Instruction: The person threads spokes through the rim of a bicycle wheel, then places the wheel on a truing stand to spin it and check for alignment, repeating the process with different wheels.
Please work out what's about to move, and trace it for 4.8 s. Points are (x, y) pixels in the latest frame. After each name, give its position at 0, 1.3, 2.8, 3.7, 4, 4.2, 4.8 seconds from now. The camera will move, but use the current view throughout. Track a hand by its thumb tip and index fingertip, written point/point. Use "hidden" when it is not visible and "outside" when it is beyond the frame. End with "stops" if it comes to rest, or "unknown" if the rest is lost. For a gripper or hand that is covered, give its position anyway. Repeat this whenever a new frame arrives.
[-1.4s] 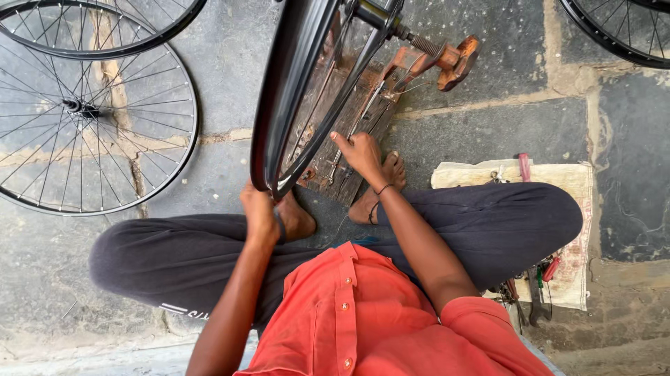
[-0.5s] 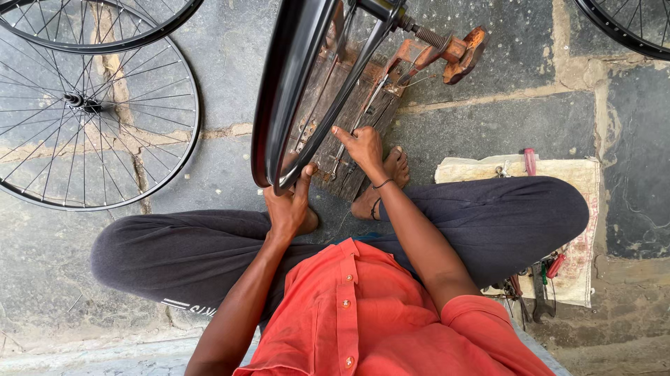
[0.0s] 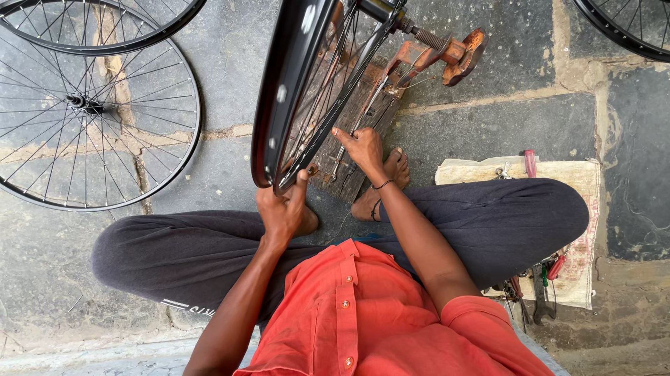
black spoked bicycle wheel: (321, 71) (379, 44) (363, 47) (375, 38) (378, 28) (396, 29) (366, 23)
small round metal spoke wrench: hidden (302, 127) (301, 119) (313, 138) (310, 129) (326, 98) hidden
left hand: (304, 171)/(294, 161) (305, 163)/(274, 118) (301, 172)/(264, 117) (277, 148)/(268, 114) (277, 144)/(276, 156) (298, 121)/(283, 99) (251, 170)/(264, 170)
right hand: (334, 132)/(358, 152) (286, 125)/(302, 107) (302, 128)/(302, 104) (302, 172)/(314, 113) (305, 145)/(295, 119) (329, 119)/(315, 104) (350, 146)/(368, 161)

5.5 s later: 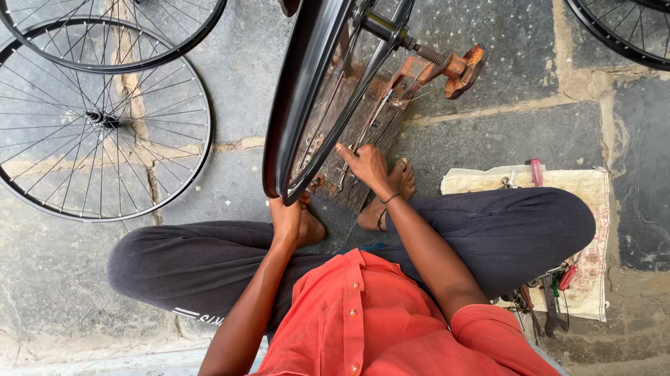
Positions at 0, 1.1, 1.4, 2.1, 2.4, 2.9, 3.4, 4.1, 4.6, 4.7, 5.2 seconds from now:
black spoked bicycle wheel: (332, 81) (330, 84) (330, 89) (318, 82) (331, 81) (354, 69) (346, 60) (364, 68) (361, 68) (364, 69) (370, 60)
small round metal spoke wrench: hidden hidden hidden (353, 152) (314, 182) (293, 155) (286, 146) (293, 129) (298, 140) (300, 146) (302, 138)
left hand: (294, 189)/(303, 188) (280, 207)/(237, 184) (305, 174)/(257, 147) (291, 205)/(276, 192) (287, 192)/(288, 187) (277, 173)/(271, 151) (259, 162)/(261, 148) (266, 153)/(264, 138) (273, 163)/(265, 143) (275, 160)/(275, 153) (272, 158)/(274, 145)
right hand: (338, 148)/(363, 168) (339, 150)/(364, 168) (338, 149)/(365, 167) (344, 156)/(361, 158) (317, 191)/(317, 167) (292, 177)/(275, 143) (279, 147)/(297, 135) (287, 135)/(301, 123) (303, 169)/(297, 118) (298, 172)/(286, 121) (292, 144)/(306, 139)

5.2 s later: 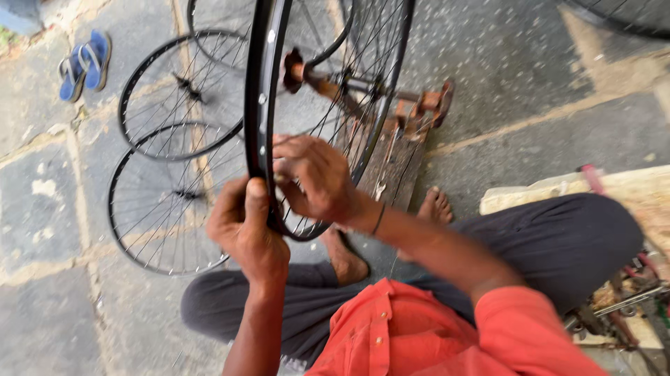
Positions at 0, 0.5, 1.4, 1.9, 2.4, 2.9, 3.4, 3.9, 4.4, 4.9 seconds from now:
black spoked bicycle wheel: (325, 99) (331, 92) (351, 123) (343, 127) (341, 128) (327, 131) (319, 138) (333, 134) (330, 125) (319, 114)
small round metal spoke wrench: (278, 165) (306, 138) hidden hidden hidden hidden hidden (377, 183) (310, 202) (279, 165)
left hand: (256, 183)/(261, 174) (267, 151)/(253, 126) (331, 226)/(335, 229) (337, 220)/(335, 215) (337, 217)/(326, 207) (313, 227)/(301, 226) (307, 213)/(280, 201) (335, 218)/(329, 210) (319, 225)/(303, 207) (286, 203)/(259, 172)
right hand: (274, 171)/(278, 165) (308, 155)/(310, 131) (364, 188)/(392, 201) (364, 186)/(391, 200) (363, 186)/(390, 200) (363, 186)/(389, 199) (364, 186)/(392, 200) (363, 185)/(390, 198) (312, 210)/(309, 189) (276, 181)/(271, 159)

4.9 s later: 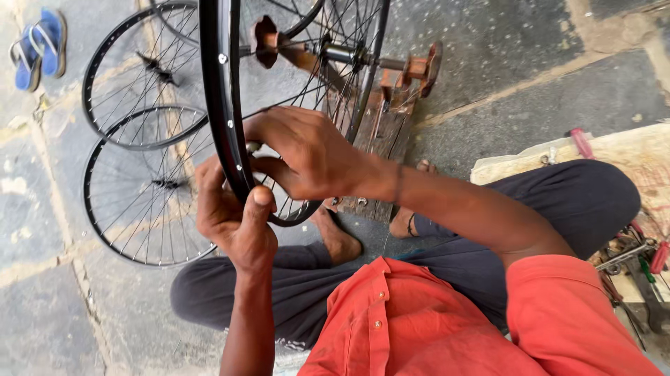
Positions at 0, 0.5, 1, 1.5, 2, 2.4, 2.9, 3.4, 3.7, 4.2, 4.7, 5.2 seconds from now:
black spoked bicycle wheel: (293, 89) (299, 87) (313, 85) (301, 93) (234, 93) (234, 93) (234, 93) (234, 93) (234, 93) (239, 112) (245, 109) (85, 142)
small round metal spoke wrench: (254, 148) (260, 143) (267, 143) (343, 92) (388, 188) (374, 194) (354, 173) (355, 159) (356, 152) (353, 147) stops
left hand: (263, 189)/(232, 156) (270, 183)/(254, 145) (271, 173)/(225, 129) (237, 176)/(205, 135) (325, 143)/(324, 142) (338, 137)/(326, 153) (342, 138)/(329, 158) (340, 138)/(332, 146) (295, 135)/(295, 133) (315, 191)/(305, 181) (317, 192)/(308, 186) (263, 202)/(240, 189)
right hand: (253, 165)/(245, 141) (266, 160)/(270, 143) (263, 148)/(269, 129) (343, 119)/(352, 92) (388, 194)/(390, 193) (372, 201)/(376, 198) (350, 176)/(355, 166) (360, 154)/(356, 144) (354, 156)/(355, 145) stops

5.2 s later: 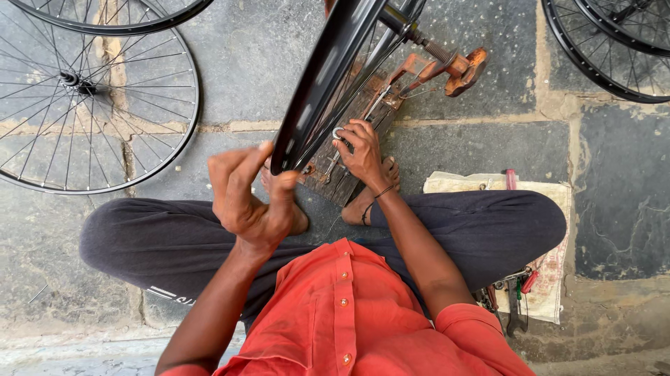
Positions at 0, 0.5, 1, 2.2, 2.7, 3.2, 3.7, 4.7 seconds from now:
black spoked bicycle wheel: (340, 73) (356, 74) (343, 77) (492, 56) (493, 53) (556, 41) (603, 21) (563, 19)
small round metal spoke wrench: (338, 133) (336, 133) (338, 133) (317, 127) (349, 125) (341, 118) (353, 114) (342, 110)
left hand: (288, 173)/(262, 151) (298, 173)/(281, 163) (304, 171)/(296, 167) (292, 130)/(285, 125) (285, 124)/(273, 119) (303, 124)/(290, 113) (312, 114)/(303, 111) (307, 114)/(298, 100)
right hand: (335, 143)/(338, 133) (334, 143)/(337, 134) (335, 143)/(338, 134) (311, 150)/(314, 114) (325, 137)/(356, 119) (320, 145)/(354, 112) (346, 140)/(359, 98) (336, 128)/(342, 98)

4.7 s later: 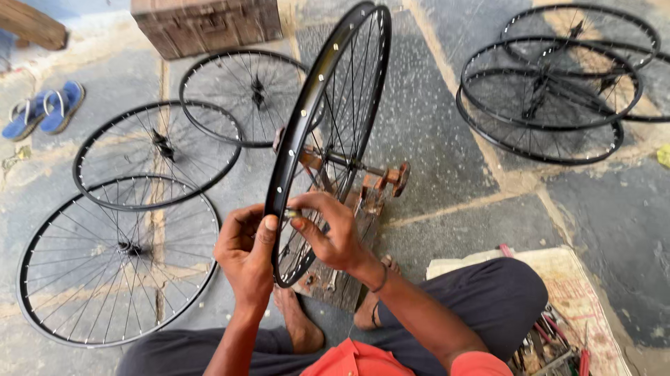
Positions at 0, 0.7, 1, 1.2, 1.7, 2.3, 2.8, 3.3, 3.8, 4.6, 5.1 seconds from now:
black spoked bicycle wheel: (329, 148) (328, 150) (338, 149) (333, 162) (324, 155) (311, 197) (308, 199) (298, 185) (299, 207) (311, 199) (313, 177)
small round metal spoke wrench: (293, 213) (346, 189) (363, 182) hidden hidden hidden hidden hidden hidden (294, 262) (278, 213)
left hand: (272, 219)/(268, 213) (275, 209)/(272, 217) (273, 219)/(273, 208) (256, 269)/(283, 280) (272, 283)/(277, 287) (306, 276)/(290, 264) (301, 270)/(292, 262) (287, 226)/(257, 203) (299, 278)/(289, 267) (276, 276)/(277, 273) (262, 222)/(262, 220)
right hand: (291, 225)/(293, 205) (292, 201)/(282, 200) (363, 198)/(358, 196) (344, 249)/(357, 266) (325, 248)/(348, 263) (328, 255)/(349, 271) (326, 250)/(350, 265) (327, 250)/(350, 264) (325, 252)/(348, 266) (296, 268)/(299, 251) (272, 238)/(268, 209)

